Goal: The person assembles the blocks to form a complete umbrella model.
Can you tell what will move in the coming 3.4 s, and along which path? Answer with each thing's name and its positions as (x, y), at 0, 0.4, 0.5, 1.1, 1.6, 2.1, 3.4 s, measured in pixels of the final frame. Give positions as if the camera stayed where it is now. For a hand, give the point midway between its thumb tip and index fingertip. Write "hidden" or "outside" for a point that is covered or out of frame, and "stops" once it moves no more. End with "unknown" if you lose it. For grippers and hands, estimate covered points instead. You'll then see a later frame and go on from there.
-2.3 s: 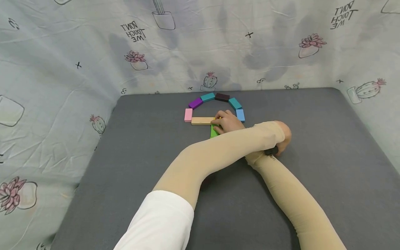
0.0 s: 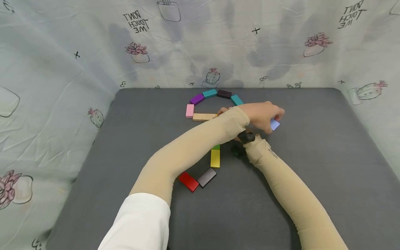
small light blue square block: (274, 124) (231, 131) (221, 135) (180, 159) (179, 165) stops
left hand: (272, 128) (229, 134) (219, 137) (175, 163) (175, 170) (176, 171) unknown

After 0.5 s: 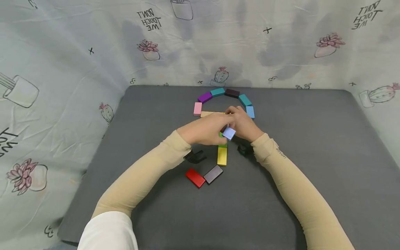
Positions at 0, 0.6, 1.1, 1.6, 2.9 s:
small light blue square block: (229, 133) (187, 156) (187, 162) stops
left hand: (228, 136) (183, 160) (183, 167) (183, 167) unknown

